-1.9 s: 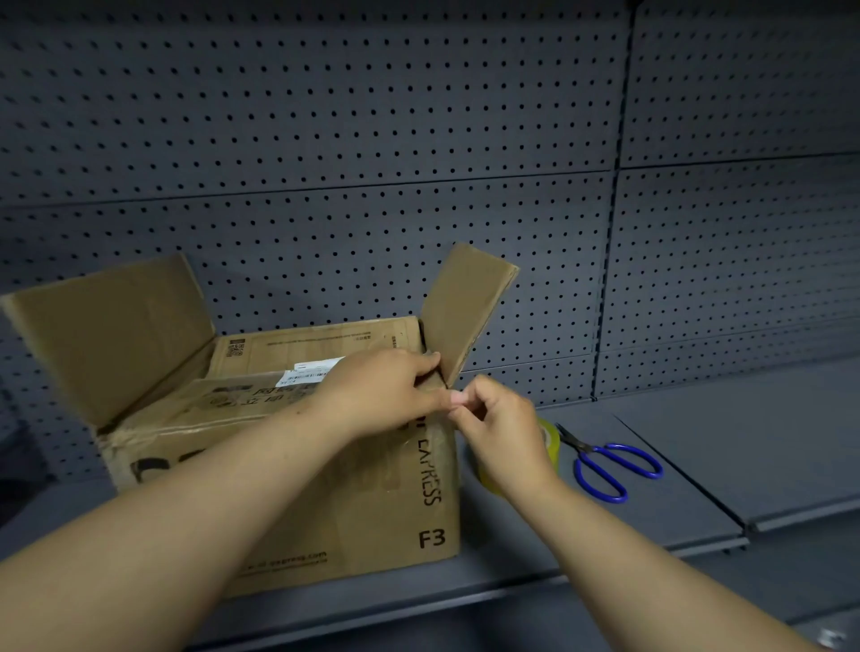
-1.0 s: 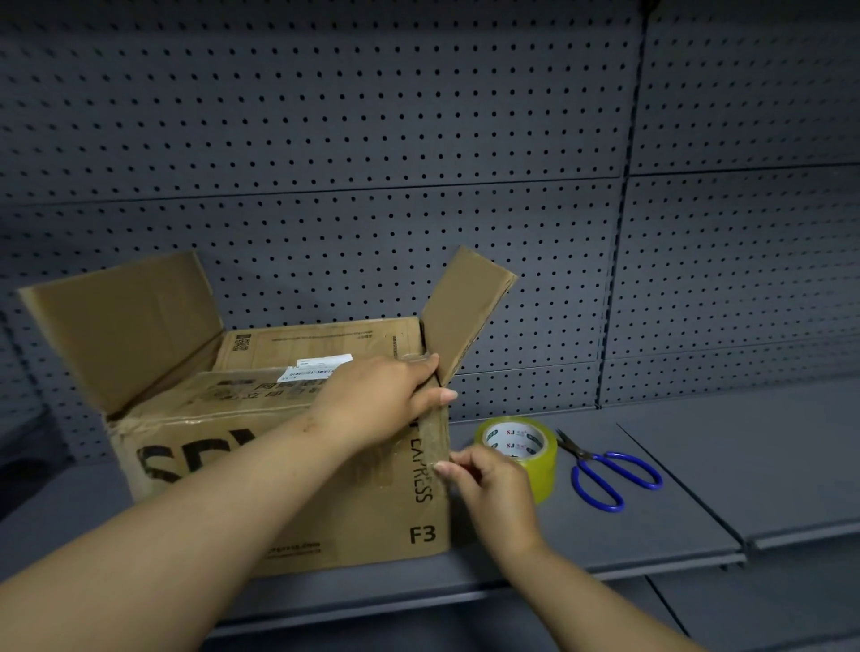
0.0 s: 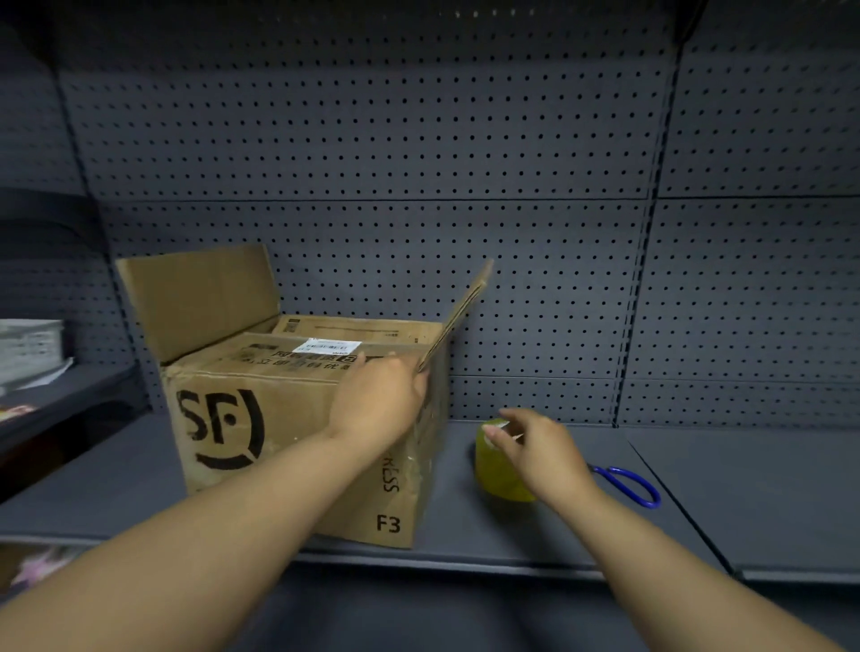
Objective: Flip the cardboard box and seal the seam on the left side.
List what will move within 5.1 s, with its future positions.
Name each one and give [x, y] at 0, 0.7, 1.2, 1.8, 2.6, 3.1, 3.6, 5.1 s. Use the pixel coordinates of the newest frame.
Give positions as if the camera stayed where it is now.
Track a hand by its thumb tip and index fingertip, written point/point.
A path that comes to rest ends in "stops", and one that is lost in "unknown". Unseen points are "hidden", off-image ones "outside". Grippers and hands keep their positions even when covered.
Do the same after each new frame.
brown SF Express cardboard box: [306, 423] [239, 447] [168, 454] [246, 439] [288, 419] [288, 416] [269, 417] [269, 415]
left hand: [422, 361]/[414, 375] [56, 409]/[61, 401] [22, 427]/[53, 400] [76, 373]/[106, 360] [85, 351]/[111, 360] [91, 343]/[28, 329] [332, 376]/[350, 356] [409, 365]/[388, 385]
right hand: [483, 418]/[497, 401] [304, 387]/[302, 401] [109, 451]/[112, 440] [234, 416]/[241, 363] [232, 387]/[236, 366] [240, 392]/[249, 358] [415, 373]/[382, 340] [389, 428]/[398, 419]

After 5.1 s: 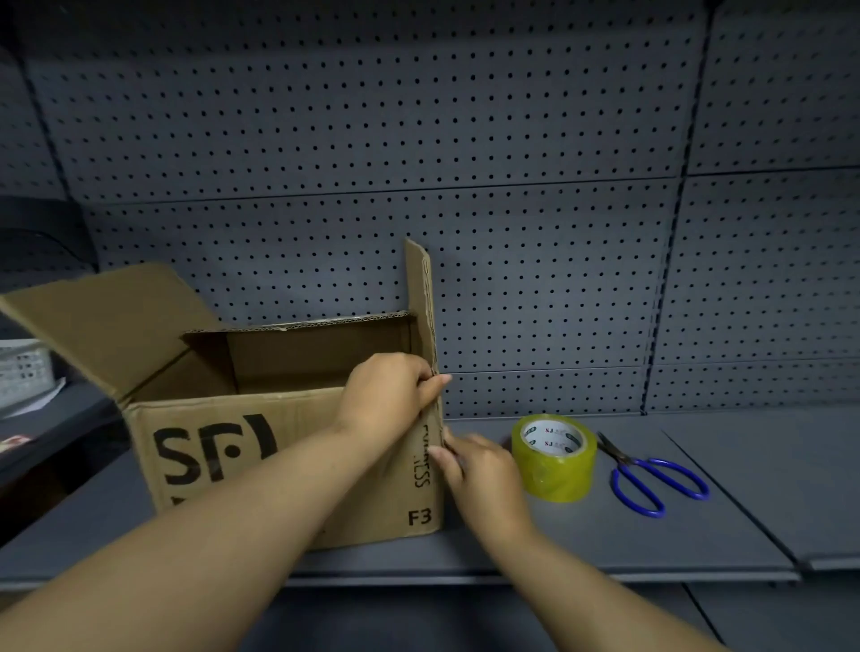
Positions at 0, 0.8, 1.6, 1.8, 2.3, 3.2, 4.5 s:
yellowish packing tape roll: [554, 457] [554, 457] [529, 441] [512, 427] [461, 455] [436, 553] [456, 512]
left hand: [451, 370]/[427, 392] [448, 365]/[425, 394] [484, 417]/[462, 395] [514, 400]/[480, 351] [431, 334]/[434, 358] [418, 366]/[415, 393] [458, 379]/[432, 372]
right hand: [431, 438]/[437, 427] [430, 460]/[447, 473] [527, 448]/[525, 440] [513, 438]/[504, 418] [456, 446]/[446, 437] [424, 576]/[416, 561] [447, 499]/[440, 502]

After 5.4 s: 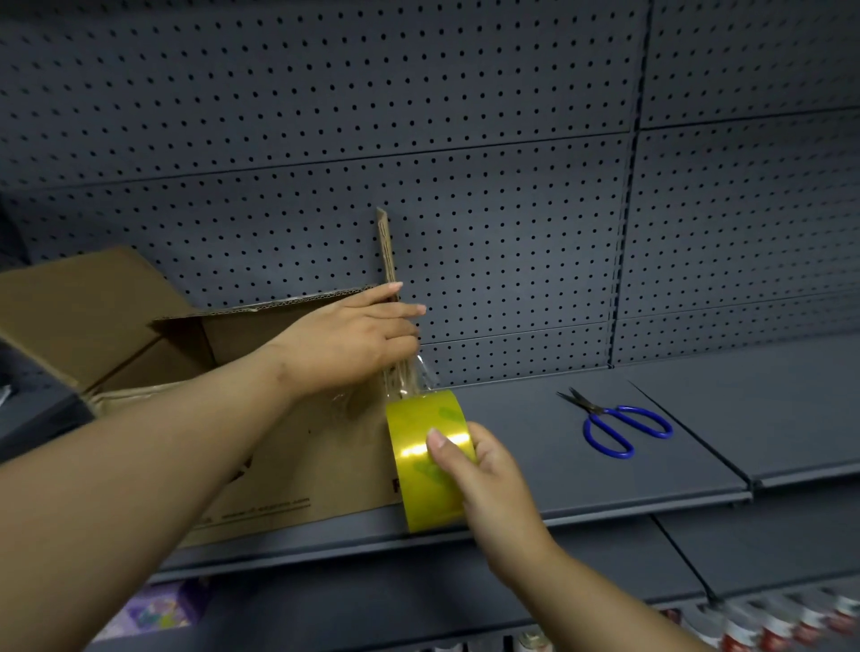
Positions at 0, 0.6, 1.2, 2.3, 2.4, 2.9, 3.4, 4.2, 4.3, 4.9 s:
yellowish packing tape roll: [433, 458] [433, 459] [438, 489] [436, 492] [436, 491] [428, 491] [430, 486] [432, 484] [430, 485] [432, 494]
left hand: [379, 350]/[403, 346] [385, 340]/[398, 345] [384, 340]/[424, 331] [387, 344]/[434, 323] [401, 372]/[435, 360] [390, 381]/[390, 386] [388, 379]/[422, 381] [386, 410]/[402, 406] [381, 406]/[387, 408] [377, 402]/[374, 410]
right hand: [425, 429]/[418, 443] [440, 437]/[425, 442] [430, 427]/[425, 449] [423, 428]/[417, 448] [422, 428]/[417, 447] [449, 469]/[427, 481] [424, 411]/[429, 446] [428, 410]/[428, 436] [428, 414]/[425, 441] [432, 420]/[433, 457]

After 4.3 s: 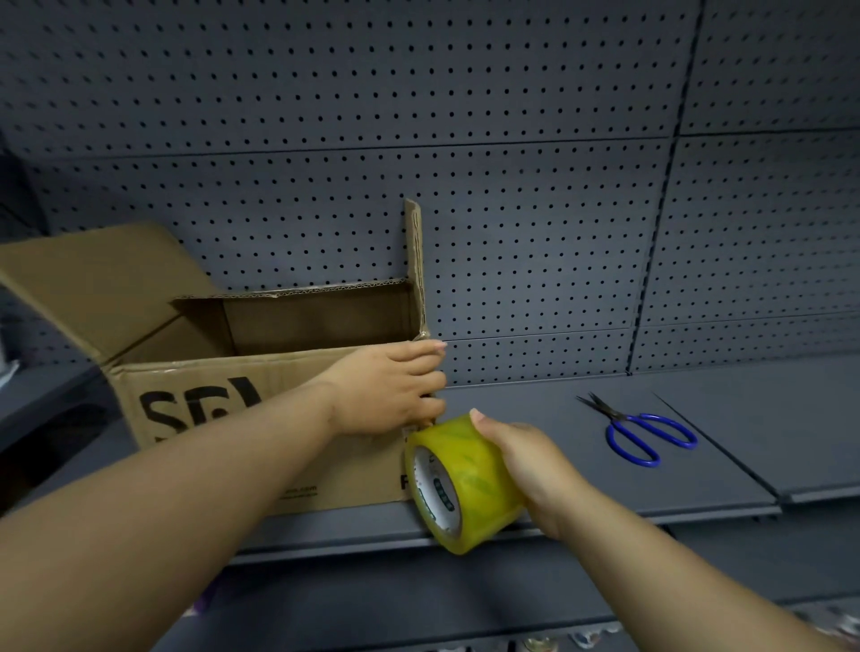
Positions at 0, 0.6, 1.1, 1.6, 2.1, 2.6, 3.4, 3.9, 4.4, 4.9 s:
yellowish packing tape roll: [464, 484] [464, 494] [465, 486] [462, 488] [463, 489] [464, 489] [463, 489] [462, 491] [463, 500] [471, 500]
left hand: [412, 401]/[416, 404] [409, 397]/[403, 405] [415, 387]/[405, 404] [413, 368]/[427, 351] [424, 373]/[444, 349] [412, 402]/[415, 410] [403, 418]/[406, 425] [410, 355]/[422, 364] [411, 410]/[396, 403] [448, 440]/[463, 458]
right hand: [464, 412]/[458, 439] [468, 418]/[464, 456] [462, 416]/[457, 444] [459, 416]/[453, 444] [460, 420]/[453, 448] [460, 419]/[458, 447] [458, 420]/[464, 448] [459, 423]/[458, 451] [457, 437]/[448, 468] [526, 401]/[539, 440]

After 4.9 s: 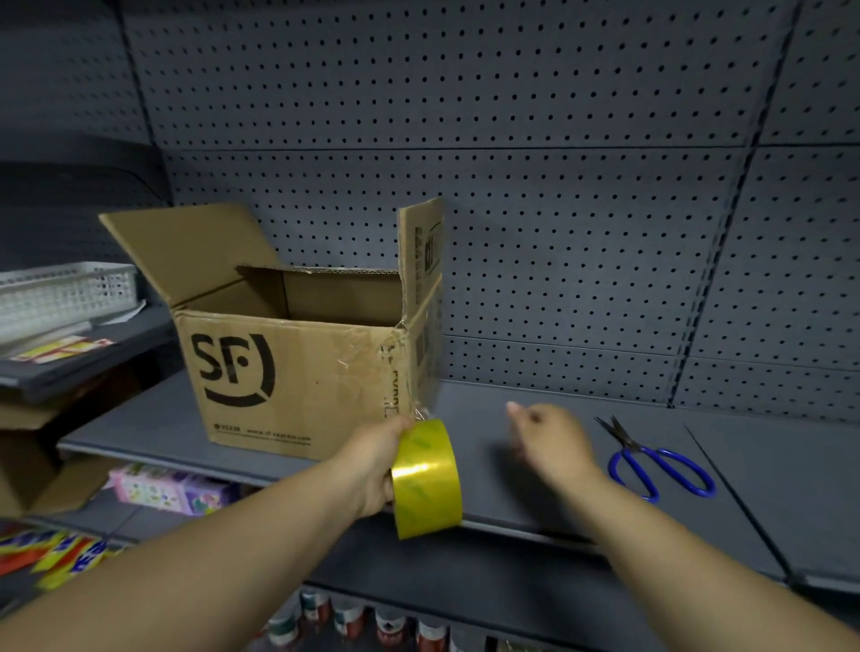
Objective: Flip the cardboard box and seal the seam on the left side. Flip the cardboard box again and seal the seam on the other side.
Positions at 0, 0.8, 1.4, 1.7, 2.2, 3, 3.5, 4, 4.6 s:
yellowish packing tape roll: [426, 479] [419, 480] [423, 480] [425, 480] [432, 486] [480, 489] [559, 427] [580, 394] [589, 396]
blue-handled scissors: [649, 460] [554, 417] [484, 397] [477, 400] [457, 404] [581, 412] [609, 447] stops
left hand: [420, 421]/[427, 439] [412, 422]/[423, 431] [411, 423]/[422, 432] [409, 421]/[412, 428] [419, 418]/[417, 428] [486, 429]/[482, 421] [589, 431]/[547, 362] [604, 409]/[554, 335] [607, 411]/[570, 343]
right hand: [509, 403]/[511, 442] [526, 422]/[546, 426] [458, 415]/[493, 418] [449, 420]/[486, 419] [418, 423]/[477, 421] [555, 430]/[595, 432] [582, 360]/[565, 361] [601, 382]/[597, 383] [599, 389]/[617, 392]

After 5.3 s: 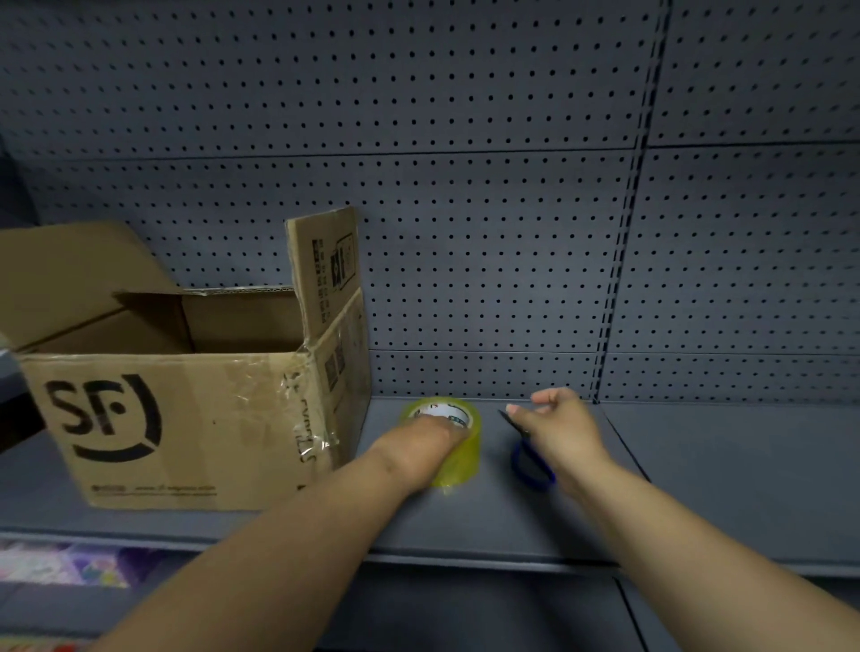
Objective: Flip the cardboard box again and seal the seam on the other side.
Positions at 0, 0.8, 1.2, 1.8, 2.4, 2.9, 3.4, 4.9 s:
brown SF Express cardboard box: [202, 397] [170, 402] [173, 397] [180, 397] [180, 399] [173, 401] [168, 400] [184, 401]
left hand: [454, 452]/[470, 435] [314, 344]/[317, 355] [327, 340]/[302, 367] [327, 339]/[304, 365] [328, 341]/[303, 365] [329, 347]/[309, 361] [325, 340]/[298, 363] [338, 317]/[301, 354]
right hand: [507, 400]/[528, 396] [320, 366]/[325, 360] [316, 421]/[330, 412] [328, 445]/[333, 442] [327, 434]/[332, 446] [307, 436]/[337, 450] [285, 394]/[331, 425] [305, 428]/[340, 441]

